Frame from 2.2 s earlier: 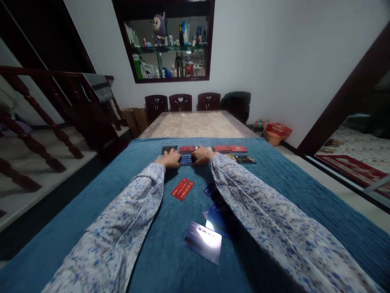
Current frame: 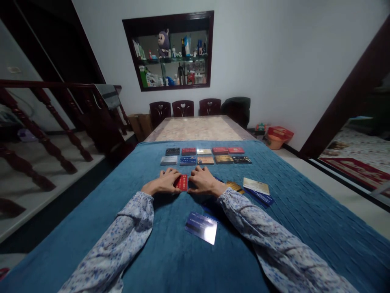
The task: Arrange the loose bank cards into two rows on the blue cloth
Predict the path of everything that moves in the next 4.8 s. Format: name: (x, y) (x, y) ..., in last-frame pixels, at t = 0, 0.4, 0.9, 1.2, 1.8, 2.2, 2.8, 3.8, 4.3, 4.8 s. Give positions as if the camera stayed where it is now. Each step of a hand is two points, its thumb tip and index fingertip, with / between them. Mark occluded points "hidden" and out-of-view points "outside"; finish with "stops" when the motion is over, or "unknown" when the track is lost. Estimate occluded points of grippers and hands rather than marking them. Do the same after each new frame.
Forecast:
red bank card: (182, 183) (181, 183) (180, 185) (180, 186) (180, 188) (181, 187) (184, 184) (209, 162) (218, 152) (219, 148)
left hand: (180, 192)/(183, 178) (187, 188)/(177, 181) (176, 188)/(173, 185) (173, 193)/(175, 185) (173, 194)/(177, 184) (175, 192)/(178, 184) (179, 191)/(179, 184) (203, 168)/(201, 165) (213, 158)/(211, 155) (215, 153)/(213, 151)
right hand: (187, 191)/(191, 183) (187, 187)/(190, 184) (190, 183)/(191, 181) (187, 193)/(190, 184) (188, 193)/(190, 185) (190, 193)/(190, 183) (193, 189)/(192, 180) (217, 167)/(217, 163) (224, 159)/(224, 154) (226, 152)/(225, 149)

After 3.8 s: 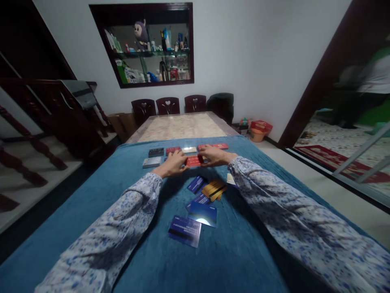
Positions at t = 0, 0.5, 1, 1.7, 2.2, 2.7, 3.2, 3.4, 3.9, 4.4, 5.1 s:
red bank card: (193, 162) (203, 150) (205, 145) stops
left hand: (187, 168)/(186, 165) (197, 157)/(196, 154) (200, 151)/(198, 150) (201, 151)/(199, 151) (201, 151)/(199, 150) (200, 151)/(199, 151) (200, 151)/(200, 151) (200, 151)/(199, 151) (199, 151)/(200, 147) (195, 158)/(196, 156) (194, 182)/(196, 176)
right hand: (202, 166)/(202, 162) (209, 157)/(209, 152) (211, 149)/(209, 147) (210, 149)/(209, 148) (211, 149)/(206, 147) (212, 149)/(207, 148) (211, 149)/(206, 147) (211, 149)/(206, 147) (211, 148)/(207, 146) (209, 151)/(204, 149) (206, 171)/(198, 168)

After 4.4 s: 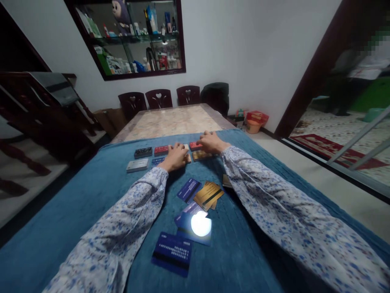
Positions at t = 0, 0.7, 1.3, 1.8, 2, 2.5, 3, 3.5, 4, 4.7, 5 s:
blue bank card: (189, 190) (189, 190) (189, 188) (189, 187) (187, 187) (183, 186) (179, 179) stops
left hand: (187, 158)/(188, 155) (186, 186)/(188, 179) (192, 195)/(191, 189) (186, 194)/(186, 190) (182, 194)/(182, 192) (176, 191)/(177, 193) (168, 180)/(173, 184) (167, 179)/(174, 173) (170, 183)/(173, 172) (171, 186)/(172, 173) (171, 186)/(172, 175)
right hand: (202, 149)/(197, 147) (199, 172)/(191, 169) (196, 183)/(189, 181) (197, 184)/(189, 181) (197, 188)/(188, 181) (192, 186)/(188, 183) (189, 173)/(183, 173) (189, 176)/(182, 169) (189, 179)/(181, 166) (187, 181)/(184, 168) (186, 181)/(184, 169)

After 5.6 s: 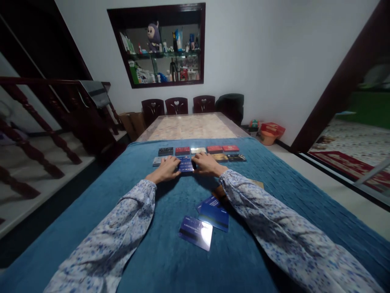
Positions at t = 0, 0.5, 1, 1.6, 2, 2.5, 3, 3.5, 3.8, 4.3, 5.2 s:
blue bank card: (186, 165) (181, 160) stops
left hand: (180, 172)/(181, 166) (175, 166)/(177, 160) (174, 165)/(177, 161) (174, 165)/(177, 162) (173, 166)/(177, 162) (175, 162)/(180, 157) (190, 159)/(192, 161) (206, 164)/(208, 167) (217, 168)/(218, 171) (235, 179)/(236, 180) (240, 185)/(240, 184)
right hand: (194, 172)/(192, 163) (188, 165)/(187, 157) (188, 165)/(187, 159) (189, 165)/(188, 160) (189, 165)/(187, 159) (191, 162)/(188, 158) (203, 157)/(203, 159) (223, 163)/(222, 164) (237, 169)/(237, 171) (254, 180)/(251, 178) (253, 188)/(251, 186)

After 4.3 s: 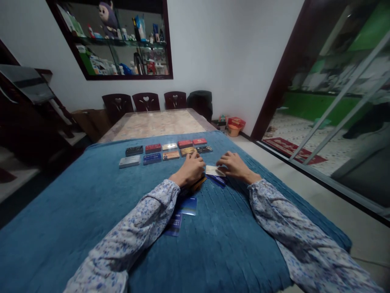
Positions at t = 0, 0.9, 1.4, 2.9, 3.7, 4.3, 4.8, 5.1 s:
black and pale gold bank card: (214, 170) (214, 170) (213, 168) (211, 163) (211, 162) (210, 151) (207, 147) (206, 147)
left hand: (203, 170)/(204, 171) (208, 174)/(208, 174) (207, 168)/(207, 172) (200, 167)/(206, 160) (201, 169)/(205, 158) (201, 159)/(202, 152) (199, 155)/(200, 151) (198, 154)/(199, 151)
right hand: (219, 168)/(216, 167) (218, 175)/(217, 174) (218, 168)/(217, 170) (221, 169)/(214, 158) (217, 168)/(212, 157) (216, 157)/(211, 149) (212, 153)/(207, 147) (211, 153)/(206, 147)

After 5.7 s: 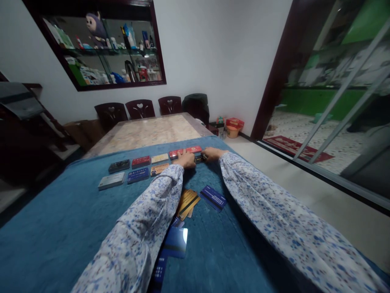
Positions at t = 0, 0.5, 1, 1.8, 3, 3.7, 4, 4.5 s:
blue bank card: (213, 197) (213, 197) (213, 197) (213, 197) (214, 198) (213, 189) (213, 183) (213, 179)
left hand: (191, 166)/(194, 162) (192, 167)/(193, 162) (192, 165)/(195, 159) (196, 177)/(201, 173) (202, 198)/(214, 192) (200, 189)/(210, 188) (199, 185)/(208, 185) (199, 180)/(205, 174)
right hand: (206, 162)/(202, 159) (207, 161)/(202, 159) (208, 161)/(200, 152) (215, 170)/(214, 171) (217, 210)/(216, 194) (221, 190)/(218, 190) (223, 183)/(217, 180) (226, 183)/(218, 174)

